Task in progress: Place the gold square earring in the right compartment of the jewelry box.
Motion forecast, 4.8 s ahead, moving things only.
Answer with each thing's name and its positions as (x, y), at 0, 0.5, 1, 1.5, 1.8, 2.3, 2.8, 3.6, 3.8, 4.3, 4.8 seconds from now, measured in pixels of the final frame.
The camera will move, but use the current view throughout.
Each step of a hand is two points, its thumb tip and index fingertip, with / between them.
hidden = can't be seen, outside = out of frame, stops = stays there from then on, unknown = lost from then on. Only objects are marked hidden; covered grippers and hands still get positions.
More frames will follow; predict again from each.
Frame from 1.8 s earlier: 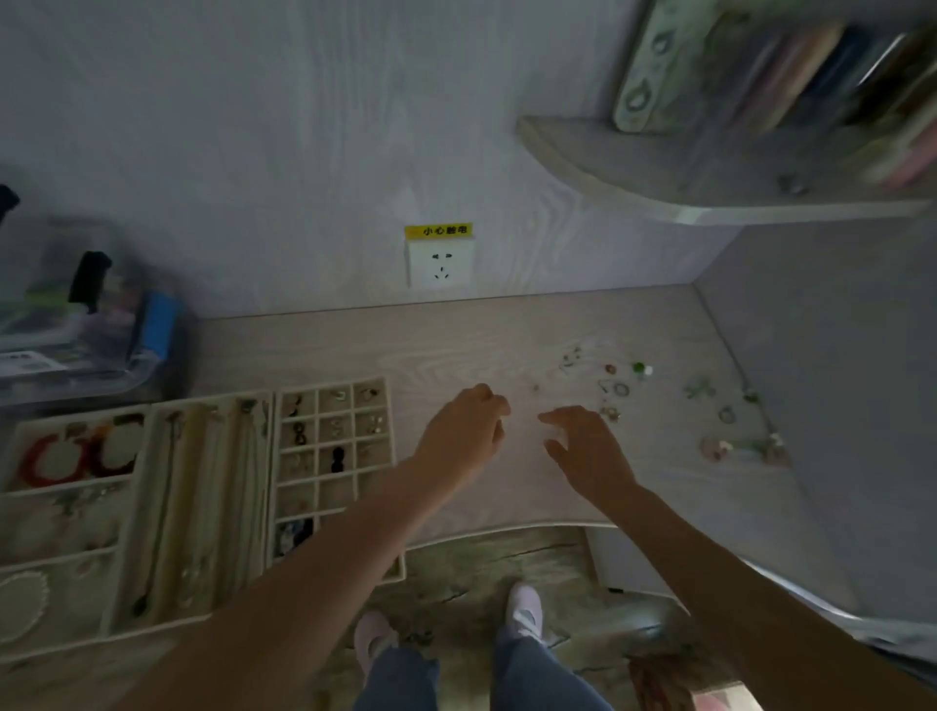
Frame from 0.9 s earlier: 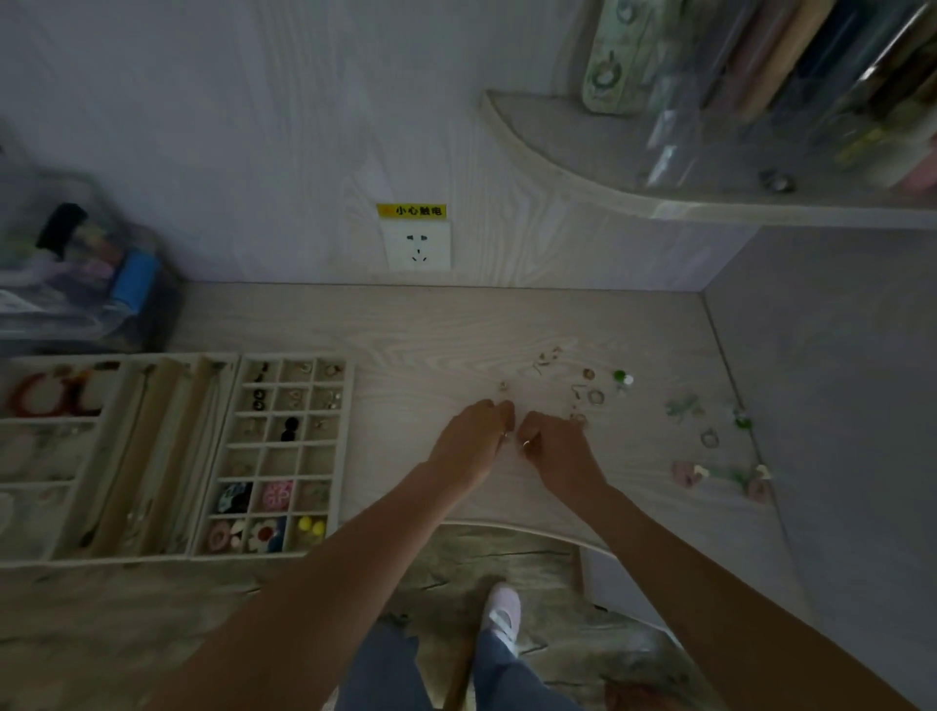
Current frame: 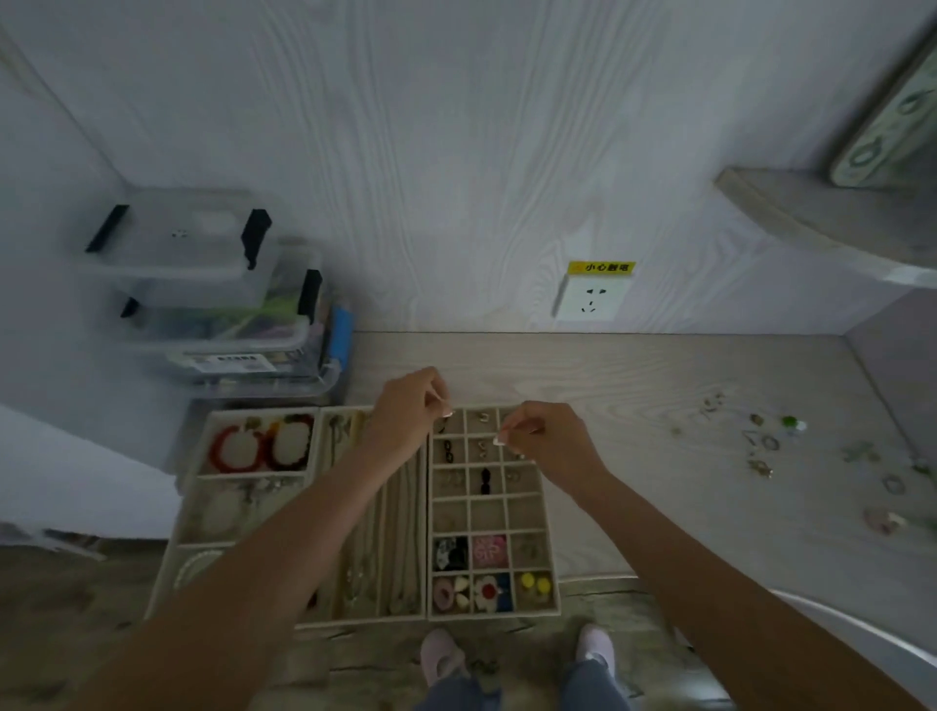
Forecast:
small pearl earring: (498, 440) (504, 432) (511, 433) (506, 432) (504, 432) (466, 420) (452, 418) (456, 419) (455, 418) (455, 420) hidden
left hand: (447, 406)/(445, 404) (460, 404)/(461, 405) (449, 413)/(453, 409) (438, 437)/(466, 416) (439, 437)/(467, 415) (414, 416)/(444, 385) (414, 413)/(445, 389) (417, 413)/(446, 389) (417, 413)/(446, 389) (419, 418)/(444, 390) (549, 394)/(561, 384)
right hand: (498, 437)/(502, 436) (503, 427)/(506, 426) (511, 427)/(513, 427) (508, 427)/(510, 428) (503, 429)/(507, 430) (469, 417)/(468, 417) (463, 411)/(467, 413) (474, 428)/(465, 419) (471, 430)/(463, 422) (469, 427)/(463, 416) (599, 413)/(581, 402)

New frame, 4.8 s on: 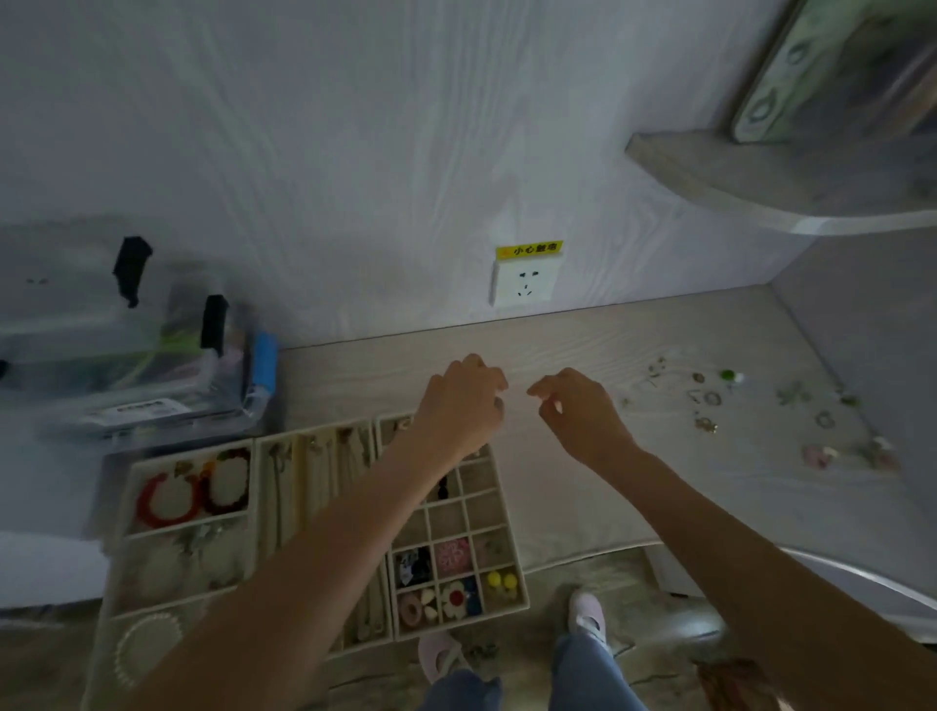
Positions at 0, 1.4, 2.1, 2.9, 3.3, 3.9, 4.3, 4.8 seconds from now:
gold square earring: (712, 427) (716, 425) (727, 401) (499, 406) (454, 412) (440, 409) (445, 410) (464, 438)
gold square earring: (625, 402) (651, 415) (676, 400) (480, 412) (448, 408) (433, 412) (440, 414) (458, 436)
left hand: (494, 389)/(506, 375) (644, 428)/(652, 399) (671, 396)/(677, 396) (457, 431)/(487, 412) (452, 399)/(455, 402) (406, 402)/(434, 410) (447, 405)/(455, 410) (466, 431)/(468, 432)
right hand: (547, 398)/(529, 389) (721, 414)/(704, 419) (712, 391)/(711, 399) (499, 409)/(488, 395) (457, 410)/(455, 406) (448, 413)/(444, 410) (452, 408)/(449, 408) (471, 442)/(463, 432)

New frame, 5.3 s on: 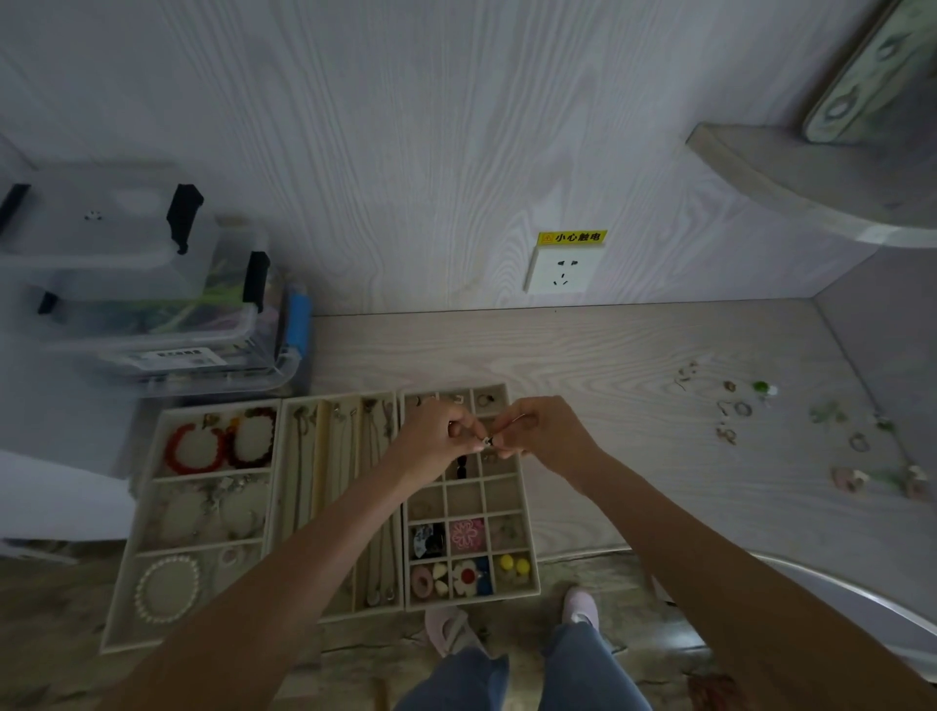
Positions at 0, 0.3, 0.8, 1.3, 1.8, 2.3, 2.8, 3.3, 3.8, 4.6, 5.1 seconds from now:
gold square earring: (489, 441) (489, 455) (498, 489) (505, 494) (502, 491) stops
gold square earring: (480, 438) (478, 452) (459, 443) (464, 452) (460, 454) (461, 453) (470, 457) (475, 442) (465, 431) (442, 405) (436, 398)
left hand: (488, 440)/(489, 440) (489, 453)/(488, 452) (443, 439)/(473, 430) (455, 450)/(477, 433) (453, 454)/(469, 441) (452, 453)/(466, 437) (463, 458)/(472, 440) (475, 441)/(468, 434) (459, 436)/(463, 425) (440, 410)/(445, 400) (430, 402)/(429, 395)
right hand: (500, 444)/(495, 436) (500, 456)/(491, 452) (507, 473)/(509, 466) (522, 477)/(515, 460) (512, 482)/(511, 468) (502, 483)/(504, 469) (508, 484)/(506, 461) (468, 442)/(465, 435) (459, 422)/(454, 424) (449, 404)/(447, 401) (447, 398)/(446, 398)

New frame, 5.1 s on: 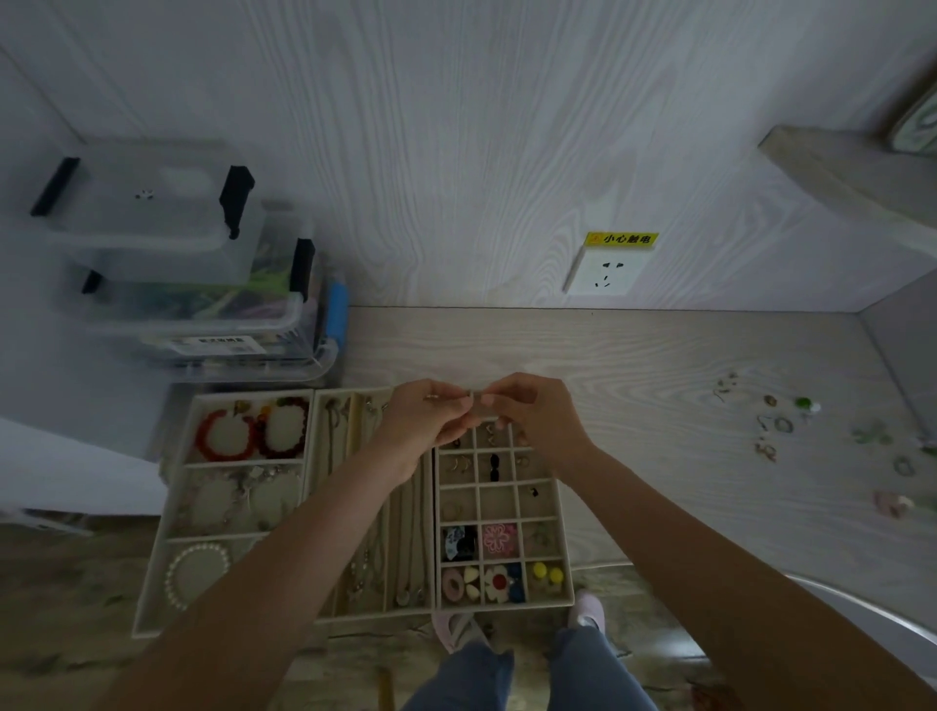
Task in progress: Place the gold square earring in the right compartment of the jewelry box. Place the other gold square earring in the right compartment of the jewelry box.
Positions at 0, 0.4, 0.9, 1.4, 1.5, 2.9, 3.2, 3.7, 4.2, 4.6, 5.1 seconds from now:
gold square earring: (477, 399) (502, 400) (489, 401) (491, 400) (491, 400) (487, 402) (487, 399) (481, 404) stops
silver hoop earring: (783, 424) (783, 424) (783, 424) (783, 424) (783, 424) (783, 424) (783, 424) (783, 424) (783, 424) (786, 436) (801, 434)
silver hoop earring: (766, 421) (766, 421) (766, 421) (766, 421) (766, 421) (766, 421) (766, 421) (766, 421) (773, 424) (779, 428) (787, 431)
left hand: (468, 402)/(466, 394) (444, 390)/(450, 377) (427, 392)/(447, 383) (431, 392)/(451, 381) (437, 391)/(456, 379) (470, 415)/(488, 397) (472, 418)/(495, 389) (605, 377)/(609, 360) (772, 431)/(778, 403) (766, 423)/(765, 416) (783, 424)/(771, 422)
right hand: (486, 399)/(486, 399) (510, 392)/(500, 398) (494, 397)/(485, 398) (499, 389)/(493, 395) (502, 391)/(492, 393) (504, 400)/(497, 401) (501, 394)/(495, 393) (650, 378)/(645, 375) (792, 440)/(778, 415) (792, 431)/(791, 430) (795, 439)/(800, 428)

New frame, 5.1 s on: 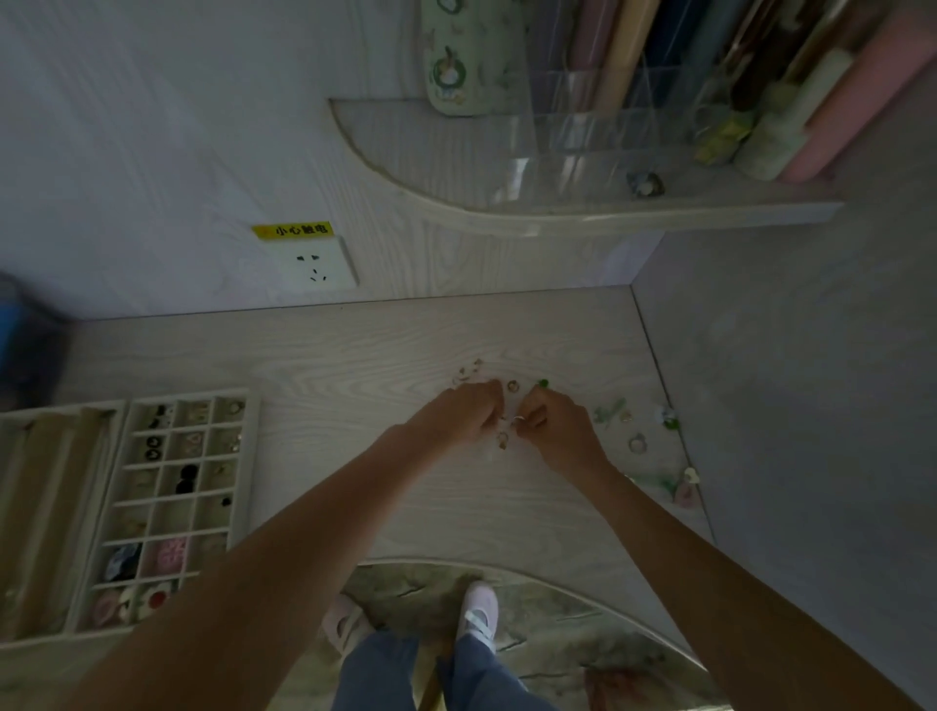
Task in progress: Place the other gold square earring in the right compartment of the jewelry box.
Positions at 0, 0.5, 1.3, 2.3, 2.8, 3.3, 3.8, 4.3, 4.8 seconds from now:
silver hoop earring: (517, 419) (445, 394) (131, 456) (104, 516) (109, 527) (113, 521) (107, 534) stops
silver hoop earring: (502, 418) (437, 382) (74, 433) (76, 485) (49, 479) (25, 508) (21, 504) (39, 517) (45, 520)
left hand: (495, 410)/(494, 408) (429, 368)/(443, 368) (59, 430)/(63, 430) (57, 472)/(67, 466) (30, 475)/(49, 468) (13, 505)/(27, 496) (11, 513)/(34, 492) (16, 523)/(29, 502) (35, 528)/(40, 500)
right hand: (512, 425)/(514, 413) (436, 401)/(436, 397) (146, 453)/(121, 452) (110, 511)/(112, 494) (113, 517)/(112, 505) (122, 509)/(123, 499) (120, 520)/(115, 513) (81, 504)/(84, 499) (32, 532)/(38, 520)

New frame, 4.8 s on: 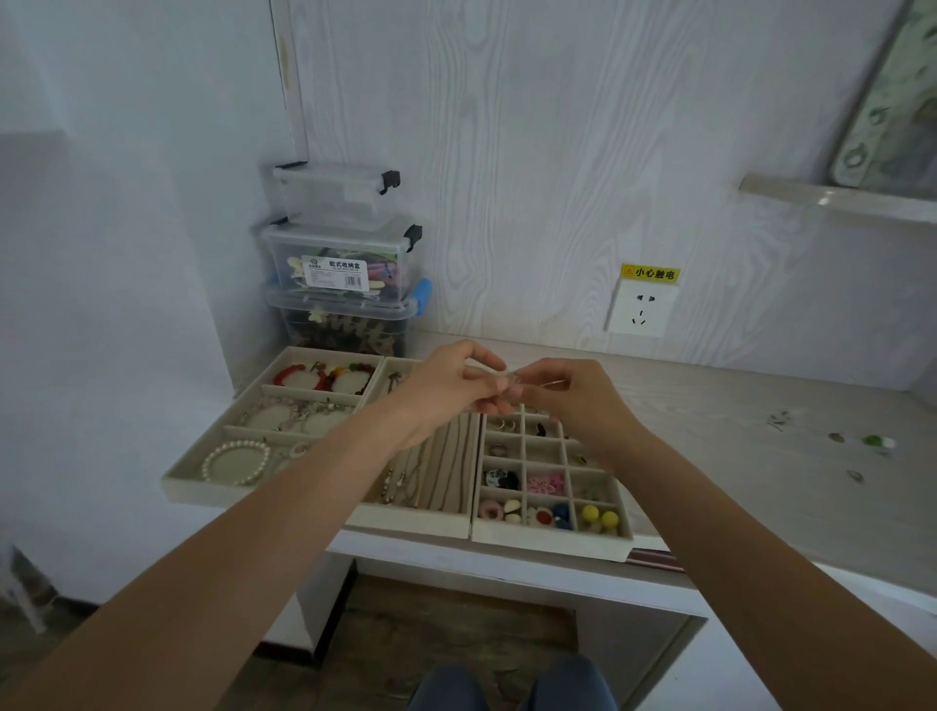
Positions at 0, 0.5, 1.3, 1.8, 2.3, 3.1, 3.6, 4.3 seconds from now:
silver hoop earring: (511, 381) (547, 369) (549, 402) (548, 433) (547, 450) stops
left hand: (508, 381)/(507, 366) (543, 376)/(547, 371) (537, 414)/(541, 410) (545, 430)/(557, 425) (539, 452)/(548, 452) (505, 435)/(542, 438) stops
right hand: (505, 384)/(502, 381) (547, 363)/(536, 362) (553, 409)/(557, 391) (553, 434)/(557, 428) (549, 444)/(556, 445) (555, 440)/(552, 438) (567, 455)/(554, 448) (572, 456)/(549, 446)

